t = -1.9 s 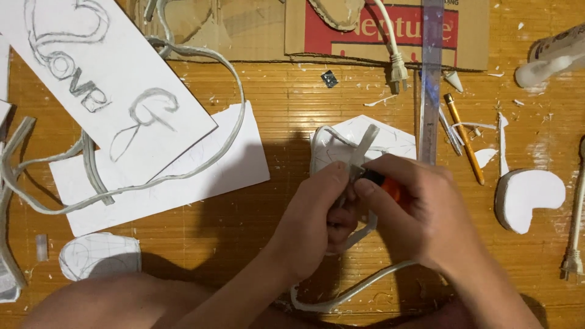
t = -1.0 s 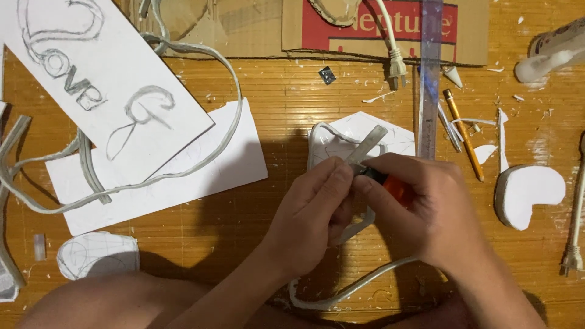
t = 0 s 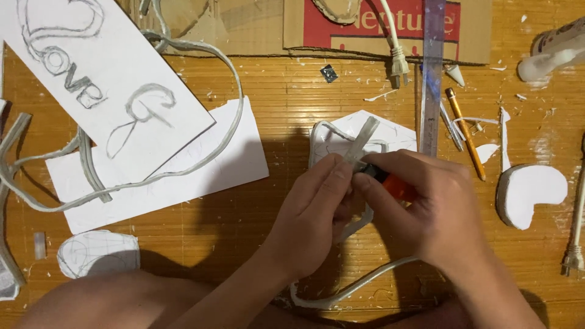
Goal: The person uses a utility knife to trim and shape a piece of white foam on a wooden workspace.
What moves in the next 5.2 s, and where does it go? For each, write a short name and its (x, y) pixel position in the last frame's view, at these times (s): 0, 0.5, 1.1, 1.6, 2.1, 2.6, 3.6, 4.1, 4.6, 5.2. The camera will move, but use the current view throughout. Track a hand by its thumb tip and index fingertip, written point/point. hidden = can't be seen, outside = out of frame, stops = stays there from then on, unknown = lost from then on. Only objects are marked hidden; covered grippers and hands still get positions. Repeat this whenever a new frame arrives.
left hand: (343, 170)/(358, 190) (344, 167)/(356, 195) (343, 168)/(354, 195) (341, 167)/(352, 193) (343, 166)/(348, 198) (342, 165)/(348, 199) (329, 159)/(342, 192) (340, 173)/(354, 172) (334, 171)/(355, 173) (338, 167)/(354, 178)
right hand: (359, 184)/(356, 172) (360, 181)/(359, 168) (361, 183)/(361, 166) (358, 187)/(354, 177) (363, 185)/(360, 179) (358, 183)/(359, 177) (362, 172)/(357, 169) (358, 198)/(355, 205) (358, 203)/(355, 197) (358, 198)/(360, 193)

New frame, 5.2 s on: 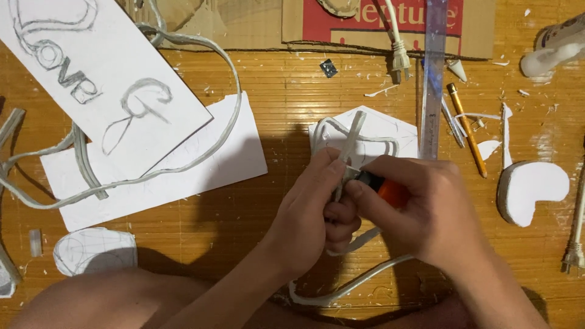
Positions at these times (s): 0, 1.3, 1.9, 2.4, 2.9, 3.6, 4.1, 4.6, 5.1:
orange and black utility knife: (388, 190) (378, 174) (383, 175) (384, 174) (380, 175) (384, 181) (383, 178) stops
long thin white foam strip: (347, 154) (345, 141) (352, 145) (354, 140) (349, 140) (360, 146) stops
left hand: (339, 165)/(354, 175) (337, 174)/(351, 124) (344, 171)/(360, 148) (345, 171)/(360, 139) (342, 170)/(348, 138) (348, 179)/(362, 137) (345, 174)/(362, 145) (344, 171)/(362, 151) (346, 170)/(361, 143)
right hand: (358, 196)/(361, 190) (349, 171)/(341, 177) (355, 170)/(354, 177) (355, 173)/(352, 184) (351, 172)/(343, 182) (352, 182)/(354, 198) (356, 180)/(347, 175) (355, 177)/(352, 181) (356, 176)/(345, 172)

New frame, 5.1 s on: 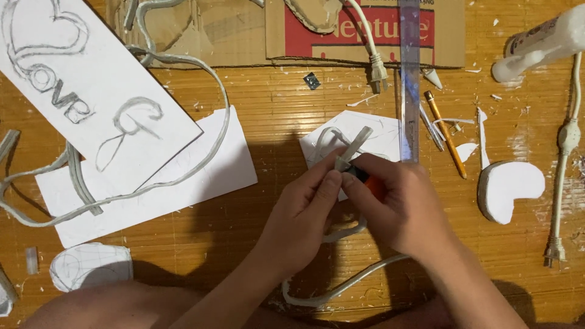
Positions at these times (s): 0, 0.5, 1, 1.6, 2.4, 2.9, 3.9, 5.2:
orange and black utility knife: (372, 185) (374, 184) (374, 185) (376, 183) (406, 192) (396, 191) (347, 199) (339, 196)
long thin white foam strip: (348, 155) (349, 155) (349, 156) (349, 154) (367, 175) (362, 169) (326, 163) (315, 163)
left hand: (335, 179)/(349, 153) (337, 180)/(352, 153) (338, 180)/(350, 153) (338, 177)/(348, 153) (356, 198)/(367, 193) (342, 181)/(361, 192) (346, 204)/(353, 198) (339, 195)/(337, 190)
right hand: (344, 185)/(334, 181) (347, 182)/(345, 191) (347, 182)/(345, 193) (349, 180)/(346, 189) (399, 169)/(391, 157) (401, 150)/(385, 152) (352, 188)/(347, 173) (429, 221)/(430, 207)

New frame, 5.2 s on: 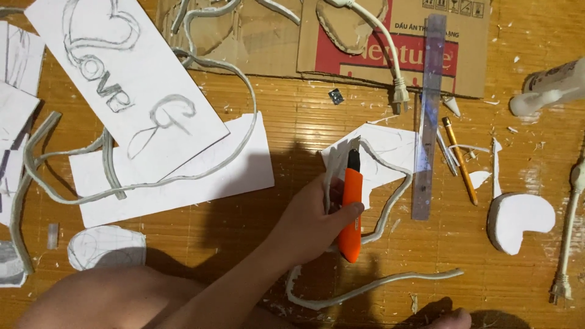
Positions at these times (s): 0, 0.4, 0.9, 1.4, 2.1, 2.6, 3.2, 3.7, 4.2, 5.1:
orange and black utility knife: (352, 203) (355, 203) (369, 212) (408, 194) (409, 194) (381, 190) stops
long thin white foam strip: (332, 169) (334, 168) (348, 167) (368, 175) (358, 159) stops
angular white foam board piece: (377, 158) (377, 158) (377, 158) (377, 158) (371, 162) (379, 145) stops
left hand: (352, 202)/(350, 197) (359, 202)/(351, 198) (370, 206)/(368, 189) (362, 198)/(373, 200) (349, 179)/(360, 188) (344, 175)/(357, 185) (346, 174)/(360, 179) (348, 175)/(363, 181) (347, 172)/(360, 193) (348, 173)/(355, 204)
right hand: (431, 241)/(434, 227) (503, 232)/(485, 214) (379, 179)/(362, 173) (392, 174)/(377, 151) (422, 156)/(380, 148) (360, 188)/(357, 162) (363, 182)/(365, 151) (365, 181)/(367, 155) (361, 188)/(358, 163) (362, 188)/(359, 162)

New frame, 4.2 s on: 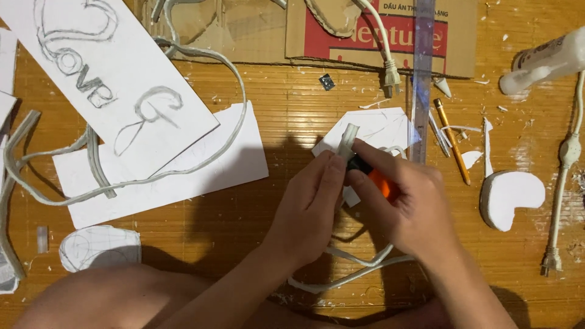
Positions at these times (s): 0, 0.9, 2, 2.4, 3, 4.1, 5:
orange and black utility knife: (378, 181) (378, 182) (379, 181) (380, 181) (408, 181) (380, 177) (381, 176)
long thin white foam strip: (346, 146) (345, 148) (346, 146) (346, 147) (333, 147) (349, 145) (348, 145)
left hand: (338, 164)/(353, 184) (339, 164)/(347, 196) (342, 165)/(351, 193) (343, 162)/(352, 196) (322, 157)/(352, 181) (340, 162)/(353, 149) (340, 163)/(348, 153)
right hand: (354, 179)/(350, 153) (355, 179)/(351, 153) (355, 176)/(351, 154) (356, 176)/(354, 153) (429, 133)/(386, 117) (356, 172)/(356, 146) (358, 168)/(360, 143)

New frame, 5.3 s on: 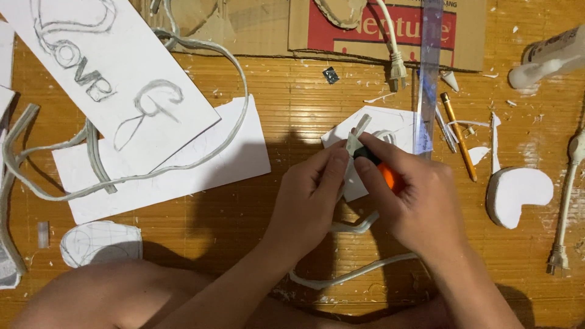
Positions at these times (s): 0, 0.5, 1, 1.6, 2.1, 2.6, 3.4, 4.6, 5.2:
orange and black utility knife: (385, 174) (385, 174) (385, 174) (385, 174) (382, 175) (383, 175) (385, 175) (372, 161) (384, 172)
left hand: (343, 160)/(352, 148) (342, 157)/(346, 143) (342, 157)/(347, 147) (343, 156)/(351, 150) (340, 158)/(352, 164) (341, 159)/(355, 151) (345, 157)/(357, 163) (339, 159)/(351, 132) (343, 157)/(355, 136)
right hand: (363, 167)/(363, 142) (362, 168)/(364, 141) (362, 167)/(363, 141) (362, 166)/(366, 141) (359, 168)/(361, 140) (360, 169)/(359, 145) (361, 168)/(363, 144) (369, 164)/(351, 165) (364, 165)/(365, 144)

